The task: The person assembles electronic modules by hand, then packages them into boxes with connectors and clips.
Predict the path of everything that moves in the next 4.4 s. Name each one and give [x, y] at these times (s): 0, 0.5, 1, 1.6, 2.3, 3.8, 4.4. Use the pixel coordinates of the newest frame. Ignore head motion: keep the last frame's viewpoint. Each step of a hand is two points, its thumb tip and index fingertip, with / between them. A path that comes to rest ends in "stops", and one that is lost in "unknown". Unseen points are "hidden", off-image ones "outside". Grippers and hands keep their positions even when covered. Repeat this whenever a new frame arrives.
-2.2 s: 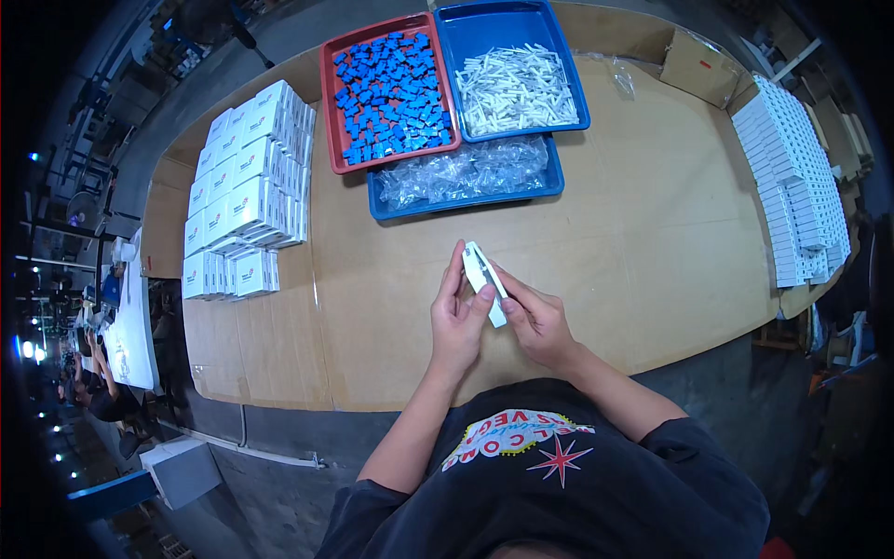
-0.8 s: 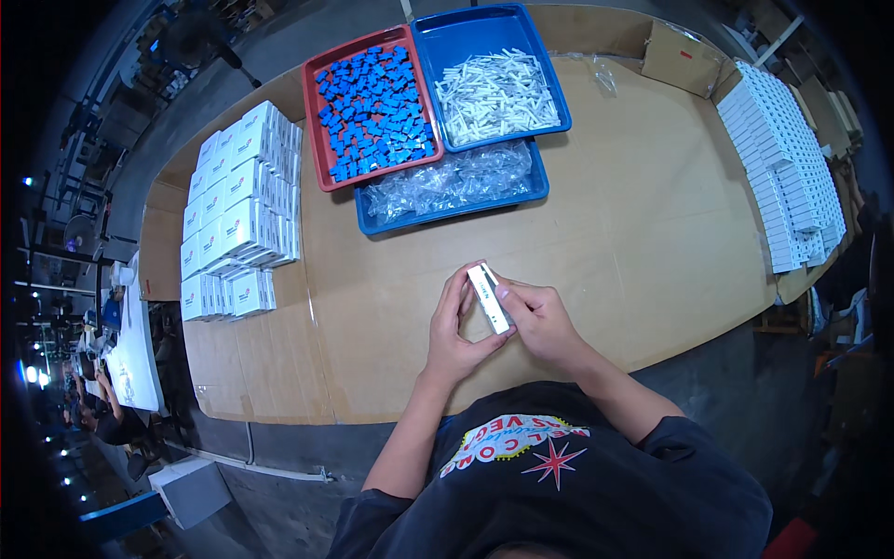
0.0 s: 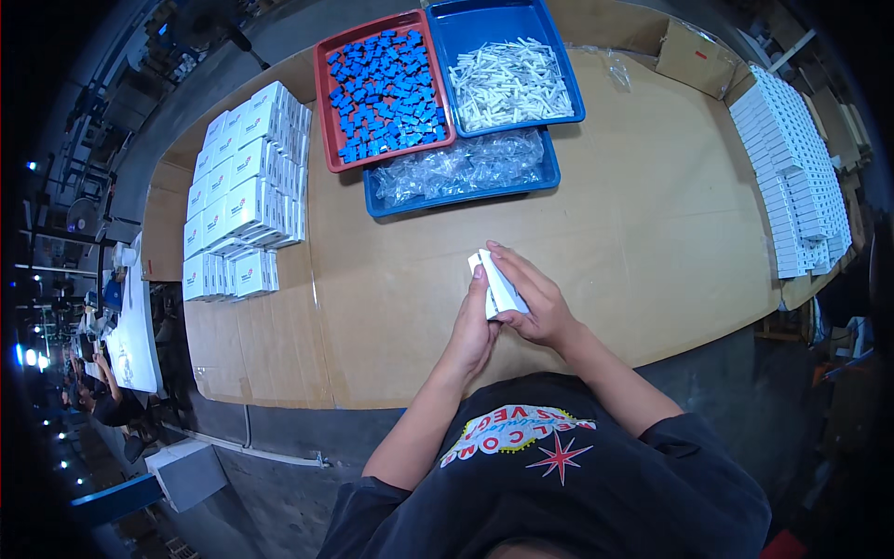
white square module base: [483, 284] [468, 285] [467, 279] [455, 277] [444, 275] [427, 309] [427, 309]
white square cover plate: [503, 285] [485, 279] [482, 276] [494, 276] [520, 265] [506, 277] [506, 277]
left hand: [472, 268]/[503, 264] [467, 272]/[483, 258] [489, 305]/[457, 242] [436, 287]/[460, 242] [439, 289]/[438, 264] [473, 304]/[469, 286] [486, 239]/[479, 217]
right hand: [490, 322]/[492, 259] [503, 311]/[487, 258] [479, 284]/[477, 260] [499, 269]/[484, 257] [536, 271]/[536, 255] [476, 187]/[485, 182] [520, 180]/[522, 176]

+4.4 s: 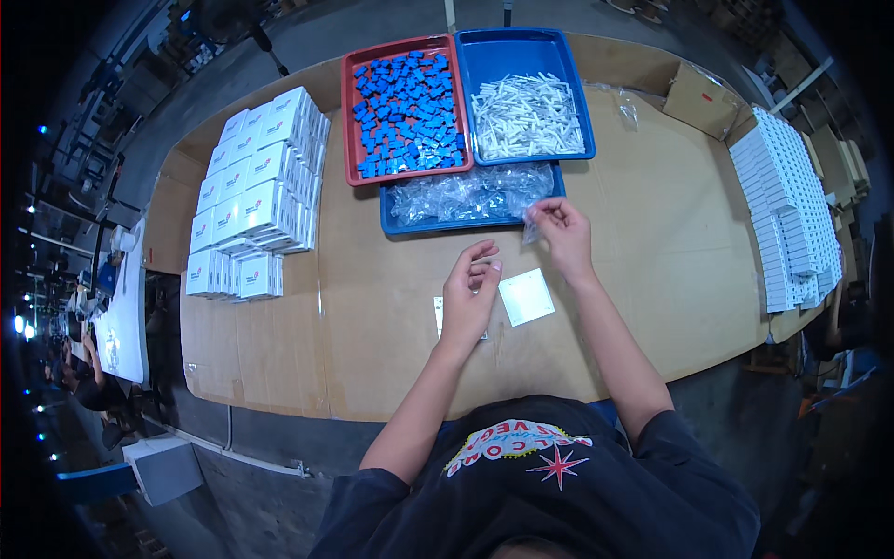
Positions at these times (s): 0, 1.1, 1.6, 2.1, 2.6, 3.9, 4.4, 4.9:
small clear zip bag: [532, 226] [511, 272] [493, 275] [498, 283] [489, 289] [484, 312] [487, 320] [495, 308]
left hand: [497, 265]/[492, 244] [489, 262]/[491, 264] [455, 269]/[463, 272] [484, 293]/[485, 290] [486, 299]/[485, 291] [499, 321]/[492, 290] [508, 323]/[504, 293] [491, 311]/[500, 299]
right hand: [532, 211]/[534, 208] [527, 264]/[523, 257] [509, 268]/[496, 278] [511, 268]/[504, 276] [492, 289]/[492, 283] [505, 301]/[499, 299] [513, 294]/[485, 303] [512, 277]/[501, 289]

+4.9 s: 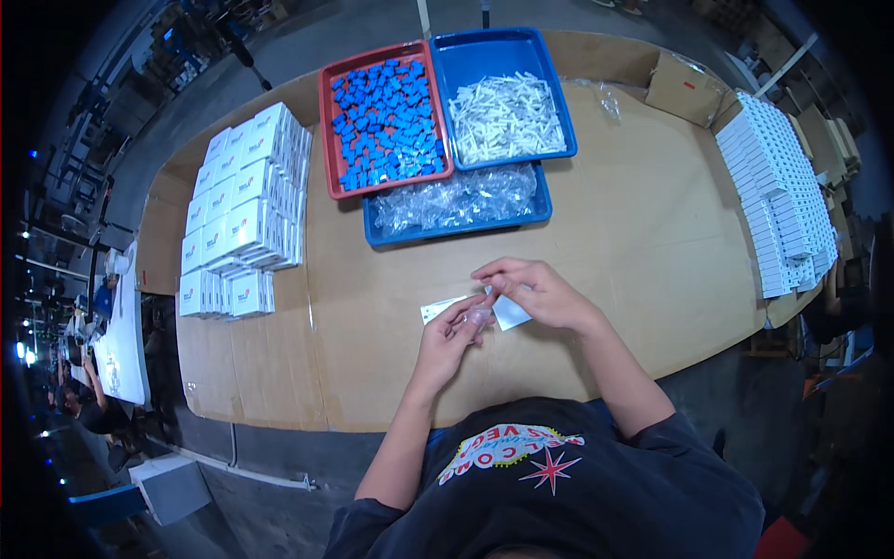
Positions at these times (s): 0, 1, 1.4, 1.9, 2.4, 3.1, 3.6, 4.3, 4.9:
small clear zip bag: [482, 312] [494, 351] [492, 348] [495, 323] [498, 334] [491, 327] [480, 329] [477, 332] [488, 317]
small translucent sleeve: hidden hidden [547, 104] [510, 300] hidden hidden hidden hidden hidden
left hand: [479, 316]/[487, 302] [487, 337]/[505, 333] [483, 336]/[504, 332] [479, 312]/[504, 309] [483, 316]/[507, 316] [468, 309]/[499, 305] [459, 316]/[493, 311] [459, 320]/[493, 315] [466, 307]/[499, 300]
right hand: [496, 280]/[487, 292] [531, 83]/[532, 81] [553, 99]/[549, 98] [518, 294]/[516, 294] [503, 321]/[495, 320] [475, 307]/[480, 313] [517, 144]/[514, 144] [530, 81]/[527, 76] [527, 210]/[525, 201]

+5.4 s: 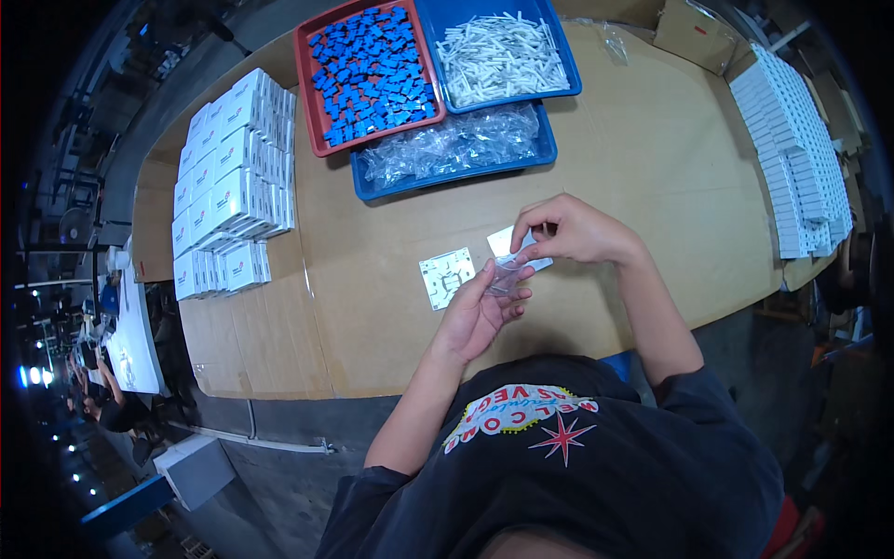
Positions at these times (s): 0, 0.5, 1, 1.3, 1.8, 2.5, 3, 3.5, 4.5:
small clear zip bag: [506, 277] [501, 288] [496, 272] [497, 269] [488, 288] [486, 287] [480, 285] [491, 276] [492, 284]
small white plastic clip: [511, 260] [502, 277] [492, 283] [493, 282] [485, 302] [483, 301] [477, 298] [486, 290] [490, 294]
small translucent sleeve: hidden hidden hidden hidden hidden hidden [518, 79] [497, 258] hidden
left hand: [482, 262]/[516, 259] [480, 269]/[509, 267] [474, 255]/[502, 250] [477, 254]/[509, 251] [466, 275]/[501, 274] [467, 276]/[500, 271] [459, 273]/[494, 266] [471, 265]/[503, 261] [475, 270]/[504, 265]
right hand: [526, 259]/[519, 250] [509, 274]/[507, 278] [484, 248]/[480, 259] [492, 218]/[493, 237] [517, 38]/[517, 37] [505, 26]/[502, 25] [521, 66]/[515, 68] [517, 254]/[510, 248] [503, 270]/[491, 271]

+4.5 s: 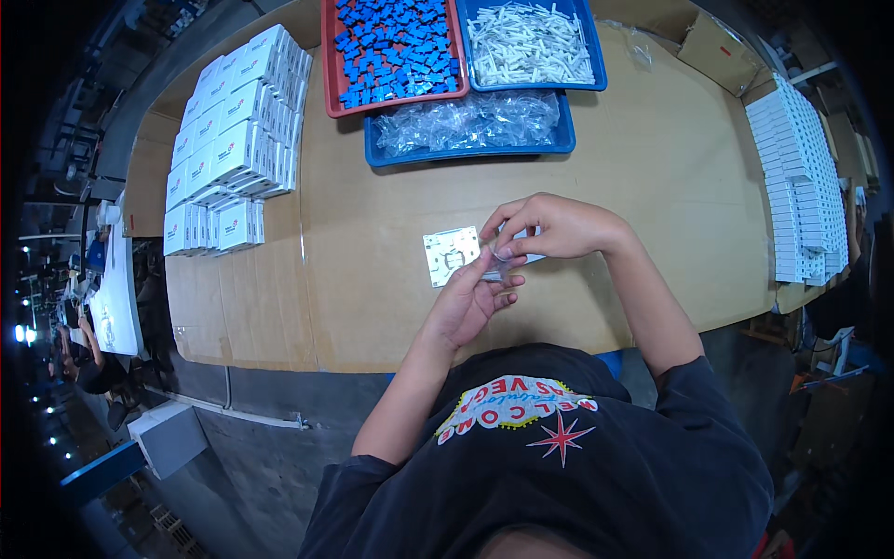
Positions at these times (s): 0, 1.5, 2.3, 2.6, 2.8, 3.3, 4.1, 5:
small clear zip bag: [496, 266] [494, 278] [490, 275] [491, 267] [486, 257] [492, 266] [480, 263] [487, 282]
small white plastic clip: hidden hidden [581, 20] [580, 71] [532, 170] [499, 260] hidden hidden
left hand: [479, 250]/[508, 249] [482, 265]/[510, 263] [477, 264]/[507, 260] [476, 255]/[506, 250] [470, 246]/[501, 240] [477, 250]/[502, 252] [466, 247]/[490, 245] [481, 269]/[504, 264]
right hand: [511, 252]/[498, 252] [565, 33]/[560, 29] [584, 25]/[583, 22] [592, 74]/[587, 70] [549, 165]/[547, 162] [504, 254]/[495, 250] [480, 265]/[478, 265] [556, 52]/[556, 48]

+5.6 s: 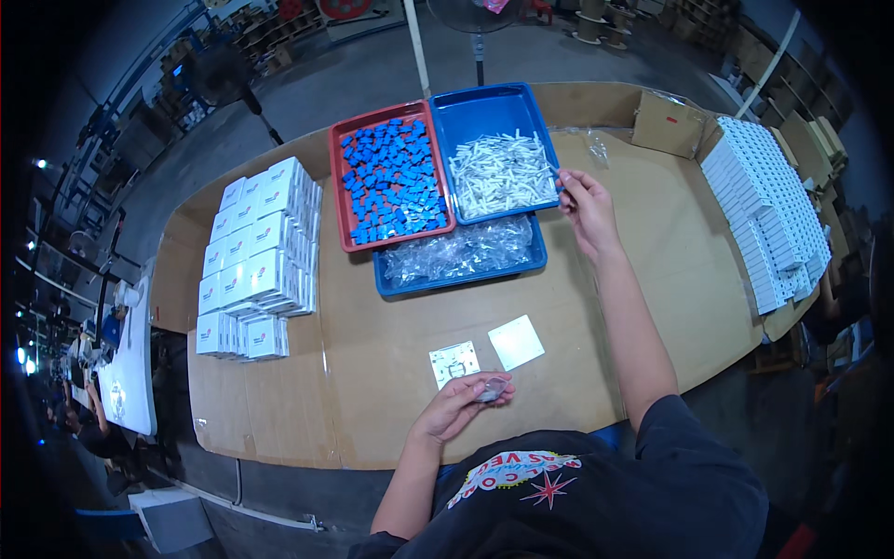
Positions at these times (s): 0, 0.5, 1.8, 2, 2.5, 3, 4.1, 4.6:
small clear zip bag: [490, 390] [493, 346] [492, 350] [490, 348] stops
small translucent sleeve: [555, 172] [523, 281] [493, 343] hidden hidden hidden hidden hidden
left hand: [485, 383]/[507, 376] [475, 334]/[507, 331] [486, 353]/[505, 350] [489, 354]/[497, 349] [469, 353]/[467, 345] [468, 349]/[469, 344] stops
right hand: [565, 176]/[558, 175] [547, 273]/[543, 272] [504, 347]/[505, 338] [494, 342]/[498, 317] [489, 343]/[486, 325] [492, 337]/[488, 334] [490, 338]/[485, 334] [487, 344]/[481, 341]

